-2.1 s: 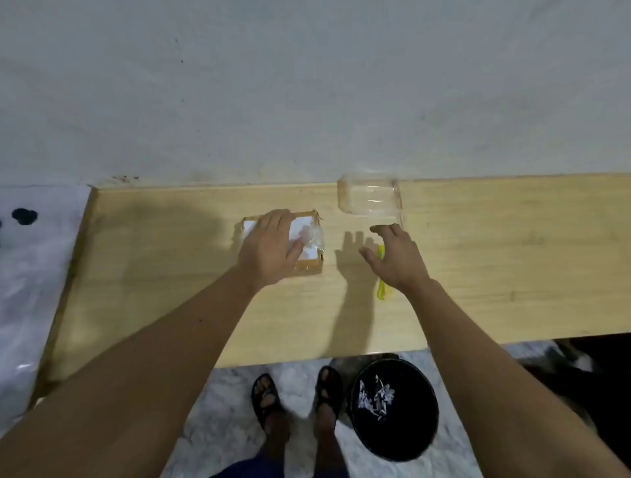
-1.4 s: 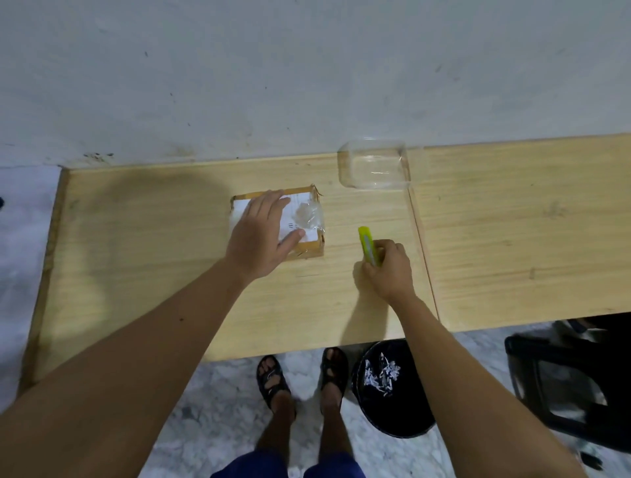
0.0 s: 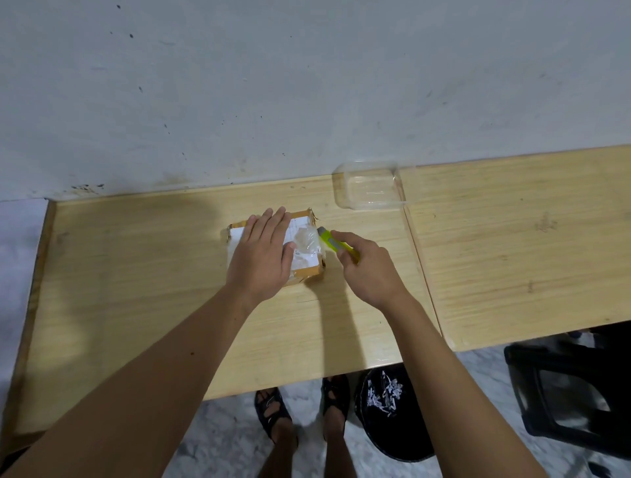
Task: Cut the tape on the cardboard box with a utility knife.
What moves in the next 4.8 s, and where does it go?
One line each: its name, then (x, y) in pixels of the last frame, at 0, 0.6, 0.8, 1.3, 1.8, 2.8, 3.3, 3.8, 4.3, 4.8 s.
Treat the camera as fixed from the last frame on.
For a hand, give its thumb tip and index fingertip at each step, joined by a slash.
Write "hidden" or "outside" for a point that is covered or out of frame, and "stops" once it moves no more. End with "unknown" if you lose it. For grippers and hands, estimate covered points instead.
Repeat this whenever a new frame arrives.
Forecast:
cardboard box with white label: (276, 248) (278, 252) (279, 251) (297, 247) (300, 254) (324, 245) (317, 243) (317, 243) (323, 243) (322, 246)
yellow-green utility knife: (341, 247) (345, 278) (347, 279) (364, 275) (369, 274) (376, 278) (363, 265) (355, 295) (389, 290) (400, 298)
left hand: (286, 241)/(282, 217) (290, 243)/(285, 217) (290, 243)/(284, 217) (310, 245)/(293, 214) (314, 264)/(291, 219) (336, 250)/(332, 207) (328, 244)/(324, 207) (328, 243)/(323, 207) (338, 244)/(313, 206) (351, 253)/(355, 222)
right hand: (345, 250)/(332, 232) (353, 283)/(333, 260) (353, 284)/(340, 259) (367, 280)/(365, 258) (370, 278)/(370, 255) (375, 284)/(378, 261) (363, 270)/(363, 248) (351, 299)/(349, 273) (389, 298)/(391, 273) (399, 304)/(400, 280)

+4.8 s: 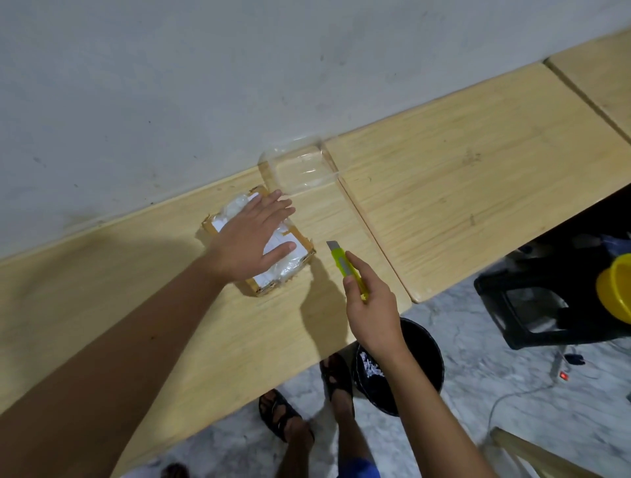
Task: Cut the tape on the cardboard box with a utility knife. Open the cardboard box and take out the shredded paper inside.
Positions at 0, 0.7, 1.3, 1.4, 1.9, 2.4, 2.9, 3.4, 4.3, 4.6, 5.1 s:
cardboard box with white label: (259, 241) (253, 244) (252, 240) (251, 240) (251, 240) (252, 240) (251, 241) (251, 241) (253, 240) (254, 242) (245, 245)
yellow-green utility knife: (348, 270) (328, 252) (320, 246) (316, 246) (318, 254) (318, 275) (329, 236) (340, 208) (387, 196) (377, 202) (377, 202)
left hand: (293, 240)/(290, 208) (280, 233)/(267, 206) (281, 226)/(265, 204) (280, 226)/(264, 204) (281, 228)/(264, 205) (281, 227)/(264, 204) (281, 228)/(264, 204) (281, 227)/(264, 202) (281, 226)/(263, 201) (276, 223)/(248, 194) (246, 248)/(196, 239)
right hand: (351, 276)/(347, 252) (331, 258)/(328, 235) (324, 253)/(320, 229) (321, 253)/(317, 229) (321, 261)/(314, 237) (323, 283)/(312, 257) (334, 248)/(323, 226) (329, 225)/(342, 199) (380, 201)/(394, 190) (318, 194)/(325, 183) (258, 230)/(262, 211)

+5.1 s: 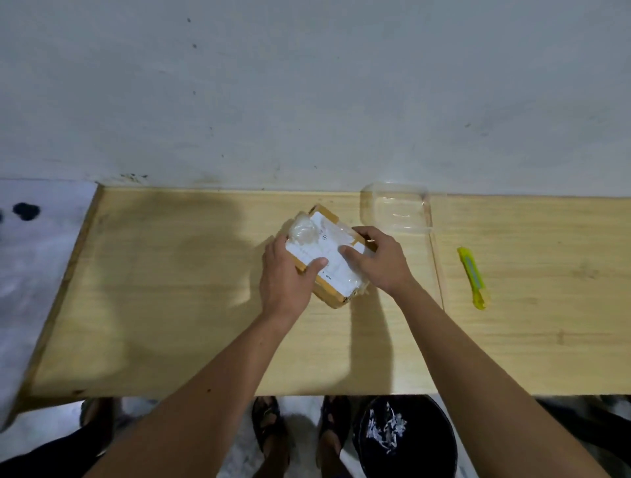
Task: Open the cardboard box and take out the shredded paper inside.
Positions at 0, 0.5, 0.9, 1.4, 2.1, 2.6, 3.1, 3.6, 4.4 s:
cardboard box with white label: (325, 256) (276, 251) (265, 254) (274, 251) (277, 251) (275, 246) (284, 246) (286, 249) (279, 247)
left hand: (325, 259)/(288, 233) (255, 234)/(248, 231) (249, 233)/(244, 227) (231, 248)/(231, 243) (274, 296)/(234, 241) (273, 299)/(241, 236) (272, 303)/(240, 234) (272, 301)/(241, 226) (270, 300)/(241, 226)
right hand: (342, 248)/(351, 233) (274, 279)/(299, 272) (282, 268)/(306, 258) (310, 263)/(301, 230) (314, 241)/(312, 230) (299, 194)/(297, 189) (298, 180)/(302, 165) (305, 191)/(305, 188) (284, 282)/(274, 241)

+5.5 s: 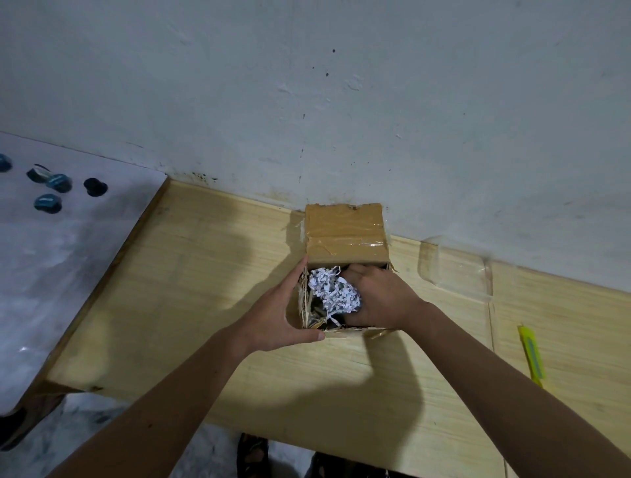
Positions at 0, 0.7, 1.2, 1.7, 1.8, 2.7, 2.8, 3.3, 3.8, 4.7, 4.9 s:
cardboard box with white label: (347, 284) (353, 277) (355, 281) (358, 281) (356, 282) (355, 279) (356, 280) (355, 279) (358, 279) (363, 281) (363, 282)
large clump of shredded paper: (334, 292) (420, 298) (417, 345) (417, 351) (418, 352) (412, 361) stops
small tuft of paper shreds: hidden (373, 312) (373, 312) (373, 312) (373, 312) (337, 308) (333, 308) (317, 307) (333, 308) (327, 311) (325, 309)
left hand: (329, 337)/(309, 252) (323, 324)/(318, 246) (337, 330)/(323, 250) (342, 329)/(325, 252) (341, 330)/(322, 253) (334, 327)/(321, 262) (334, 327)/(319, 262) (332, 324)/(316, 262) (334, 325)/(318, 264) (340, 327)/(322, 265) (339, 328)/(320, 265)
right hand: (345, 319)/(341, 282) (429, 332)/(426, 296) (422, 375)/(422, 336) (426, 382)/(424, 330) (426, 383)/(426, 329) (339, 297)/(346, 271) (329, 294)/(337, 272) (322, 304)/(321, 301) (342, 289)/(346, 282) (330, 304)/(341, 281) (329, 310)/(330, 287)

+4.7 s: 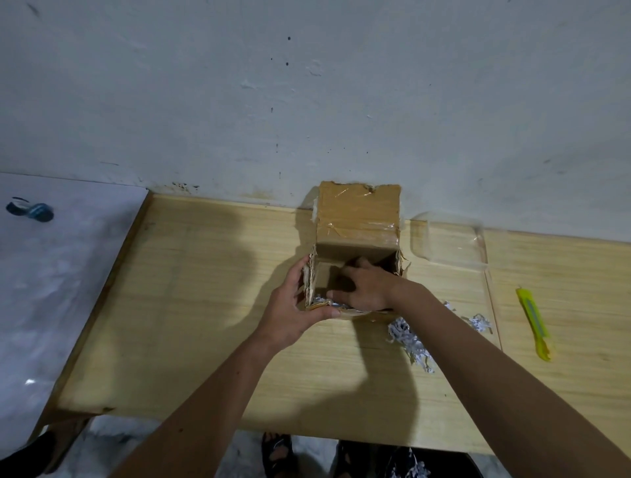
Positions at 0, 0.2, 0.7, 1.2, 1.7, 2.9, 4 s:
small tuft of paper shreds: (325, 302) (323, 300) (328, 295) (329, 296) (320, 296) (351, 271) (404, 280)
right hand: (327, 294)/(336, 271) (327, 301)/(325, 278) (331, 290)/(330, 265) (330, 286)/(327, 263) (328, 305)/(315, 288) (350, 269)/(348, 264) (428, 310)/(428, 296)

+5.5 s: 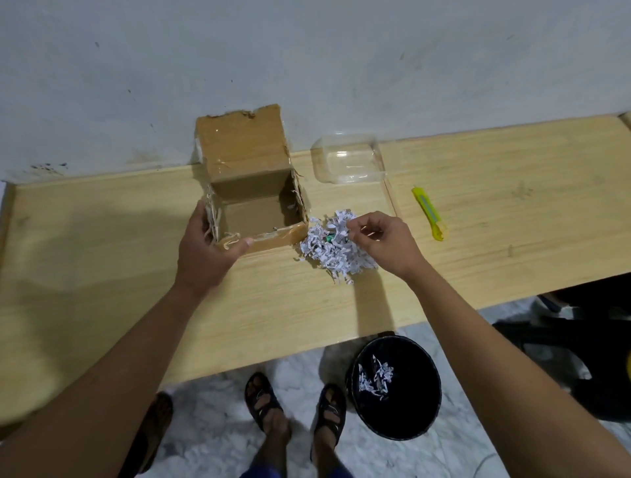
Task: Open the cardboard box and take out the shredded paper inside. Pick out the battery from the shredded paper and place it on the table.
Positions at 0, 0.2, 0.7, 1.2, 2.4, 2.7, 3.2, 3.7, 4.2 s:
large clump of shredded paper: (337, 245) (337, 245) (345, 245) (342, 248) (341, 229) stops
green battery with slim brown pack: hidden hidden hidden hidden (339, 264) (339, 264) (339, 264) (354, 269) (391, 199)
left hand: (249, 245)/(216, 205) (252, 243)/(202, 204) (360, 286)/(344, 209) (351, 282)/(338, 215) (343, 237)/(336, 218) (342, 237)/(338, 219) (340, 242)/(336, 224) (337, 244)/(331, 227) (332, 245)/(331, 229)
right hand: (353, 234)/(351, 228) (355, 235)/(353, 229) (354, 268)/(358, 213) (350, 273)/(346, 219) (361, 227)/(357, 218) (373, 226)/(368, 211) (352, 275)/(354, 251) (377, 275)/(373, 255) (411, 210)/(413, 193)

